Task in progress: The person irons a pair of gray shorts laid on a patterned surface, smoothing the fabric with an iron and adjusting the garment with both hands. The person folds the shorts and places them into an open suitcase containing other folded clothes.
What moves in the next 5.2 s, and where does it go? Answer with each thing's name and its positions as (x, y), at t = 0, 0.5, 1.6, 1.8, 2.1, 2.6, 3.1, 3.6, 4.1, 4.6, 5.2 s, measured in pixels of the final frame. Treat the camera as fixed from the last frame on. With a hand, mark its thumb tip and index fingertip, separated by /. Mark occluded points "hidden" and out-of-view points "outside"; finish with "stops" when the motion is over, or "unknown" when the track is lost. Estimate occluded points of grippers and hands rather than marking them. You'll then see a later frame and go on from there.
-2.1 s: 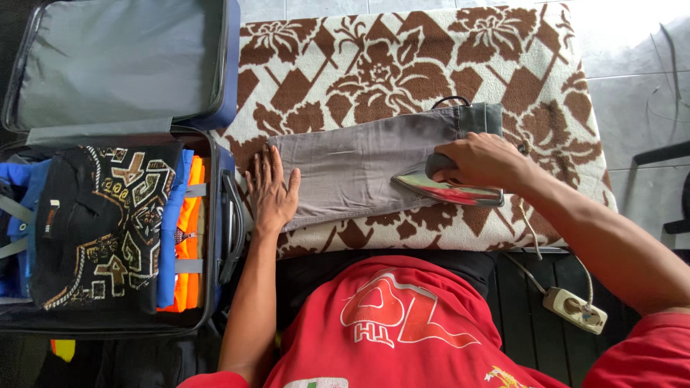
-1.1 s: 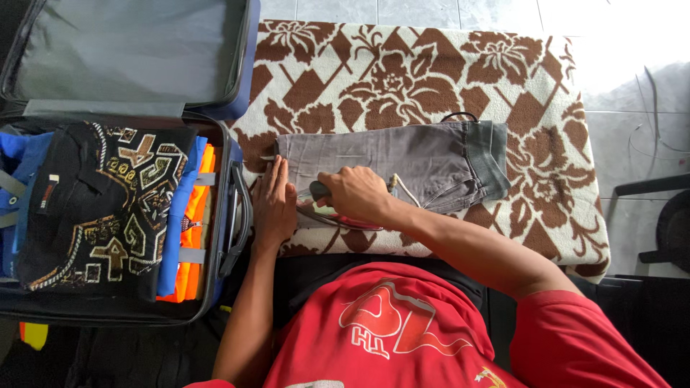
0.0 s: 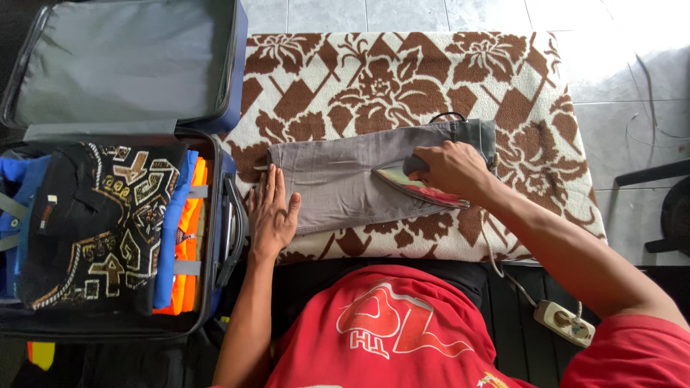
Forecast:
clothes iron: (426, 184) (391, 179) (359, 160) (394, 160) (436, 159) (413, 162) (321, 166) (337, 164) (431, 157) (414, 173) (338, 196)
left hand: (296, 197)/(276, 169) (296, 191)/(274, 165) (297, 190)/(274, 168) (297, 193)/(273, 167) (298, 194)/(274, 166) (296, 191)/(274, 165) (294, 189)/(276, 168) (296, 191)/(276, 169) (297, 192)/(275, 167) (294, 189)/(274, 165) (284, 188)/(275, 165)
right hand: (410, 176)/(420, 163) (376, 177)/(390, 165) (342, 141)/(356, 132) (381, 137)/(395, 133) (422, 141)/(442, 135) (400, 143)/(417, 142) (310, 153)/(322, 144) (324, 146)/(338, 137) (416, 139)/(435, 133) (402, 163)/(418, 152) (315, 198)/(327, 179)

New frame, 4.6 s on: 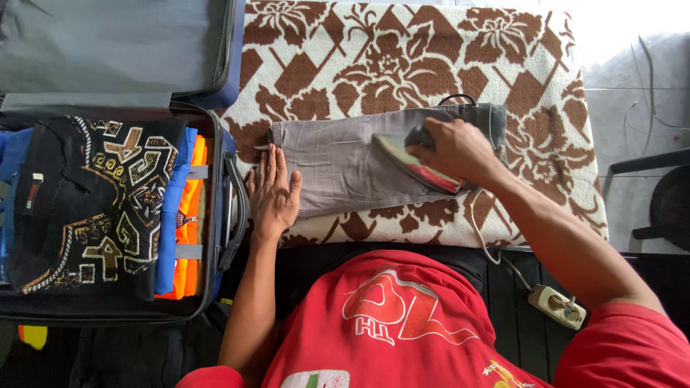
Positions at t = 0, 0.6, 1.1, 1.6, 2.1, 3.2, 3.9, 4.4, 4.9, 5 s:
clothes iron: (423, 162) (343, 183) (376, 196) (433, 197) (402, 158) (477, 161) (454, 139) (483, 167) (380, 197) (359, 199)
left hand: (298, 175)/(276, 148) (288, 174)/(277, 148) (294, 178)/(277, 149) (301, 178)/(278, 150) (312, 181)/(276, 150) (314, 182)/(279, 148) (315, 182)/(282, 148) (311, 181)/(279, 148) (294, 173)/(278, 151) (291, 173)/(277, 152)
right hand: (411, 151)/(428, 140) (320, 185)/(332, 165) (355, 197)/(360, 178) (420, 191)/(426, 178) (391, 138)/(414, 130) (468, 138)/(489, 135) (447, 111)/(463, 104) (467, 157)/(479, 147) (363, 190)/(382, 172) (337, 191)/(356, 172)

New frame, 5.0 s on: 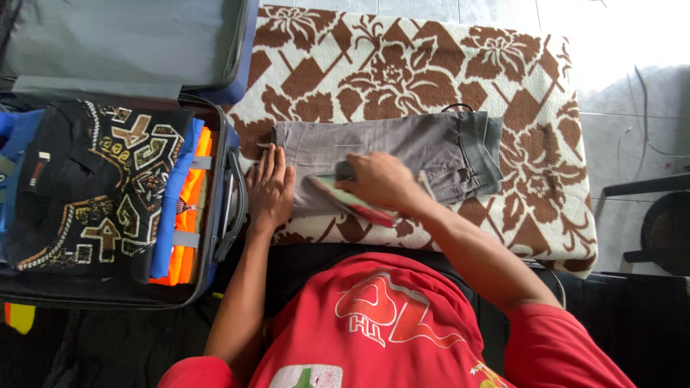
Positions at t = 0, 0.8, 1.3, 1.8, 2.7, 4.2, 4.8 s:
clothes iron: (356, 196) (408, 206) (461, 211) (498, 208) (537, 212) (484, 157) (471, 144)
gray shorts: (386, 156) (385, 161) (392, 161) (394, 162) (475, 151) (452, 155) (453, 149)
left hand: (290, 167)/(277, 146) (290, 171)/(276, 148) (294, 155)/(269, 150) (298, 152)/(266, 145) (446, 108)/(420, 98) (447, 198)/(433, 123) (447, 192)/(435, 117)
right hand: (334, 187)/(355, 169) (388, 196)/(404, 180) (446, 192)/(460, 187) (496, 191)/(503, 186) (543, 198)/(546, 194) (487, 134)/(500, 137) (484, 122)/(492, 123)

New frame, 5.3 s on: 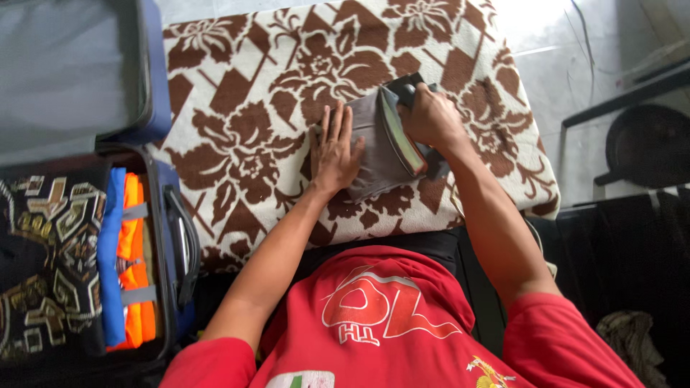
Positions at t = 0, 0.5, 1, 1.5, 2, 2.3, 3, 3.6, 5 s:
clothes iron: (408, 131) (398, 151) (373, 119) (392, 158) (360, 132) (356, 131) (349, 129) (364, 154) (392, 164)
gray shorts: (379, 141) (365, 139) (379, 137) (389, 129) (390, 133) stops
left hand: (361, 138)/(345, 109) (356, 139)/(340, 106) (346, 131)/(332, 108) (332, 124)/(325, 103) (321, 119)/(318, 118) (320, 118)/(317, 120) (316, 119)/(317, 118) (320, 118)/(320, 121) (372, 201)/(331, 127)
right hand: (403, 107)/(419, 102) (398, 131)/(410, 129) (366, 95)/(381, 91) (388, 138)/(401, 133) (354, 107)/(367, 104) (347, 106)/(361, 102) (345, 104)/(356, 103) (358, 123)/(370, 121) (388, 142)/(400, 142)

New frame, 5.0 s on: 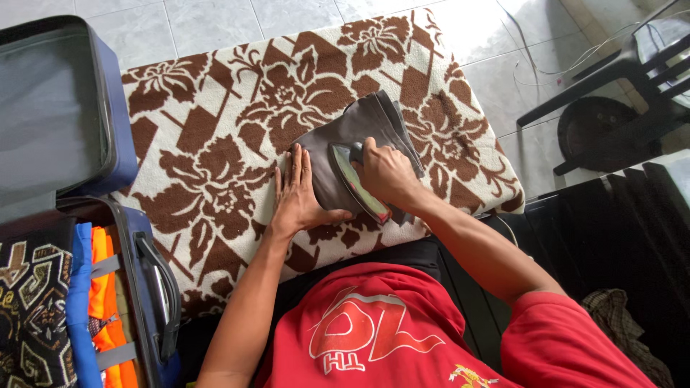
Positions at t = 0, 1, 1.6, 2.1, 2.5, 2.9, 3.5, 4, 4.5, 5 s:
clothes iron: (364, 181) (393, 147) (389, 114) (403, 142) (381, 113) (388, 128) (388, 152) (365, 136) (364, 166) (333, 152)
right hand: (358, 160)/(370, 158) (390, 128)/(406, 127) (387, 87)/(401, 81) (405, 117)/(415, 115) (379, 88)/(390, 85) (383, 104)/(393, 101) (380, 135)/(395, 125) (356, 115)/(369, 109) (355, 146)/(367, 137) (321, 126)/(333, 119)

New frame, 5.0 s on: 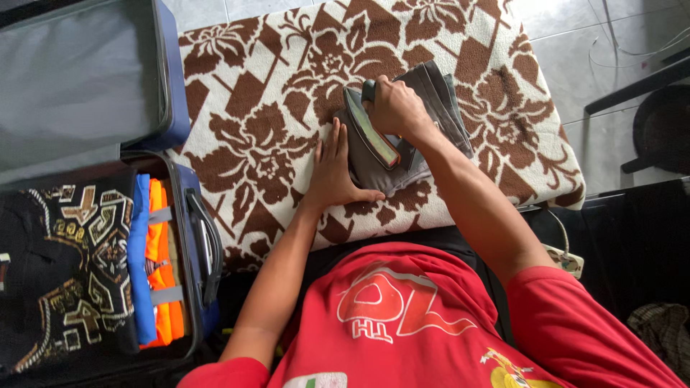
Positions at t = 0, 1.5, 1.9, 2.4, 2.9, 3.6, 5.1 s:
clothes iron: (377, 128) (382, 161) (380, 153) (418, 115) (436, 119) (460, 107) (415, 144)
right hand: (368, 100)/(381, 94) (376, 138)/(391, 133) (376, 126)/(389, 123) (415, 88)/(429, 82) (435, 93)/(448, 87) (464, 79)/(479, 74) (409, 123)/(425, 118)

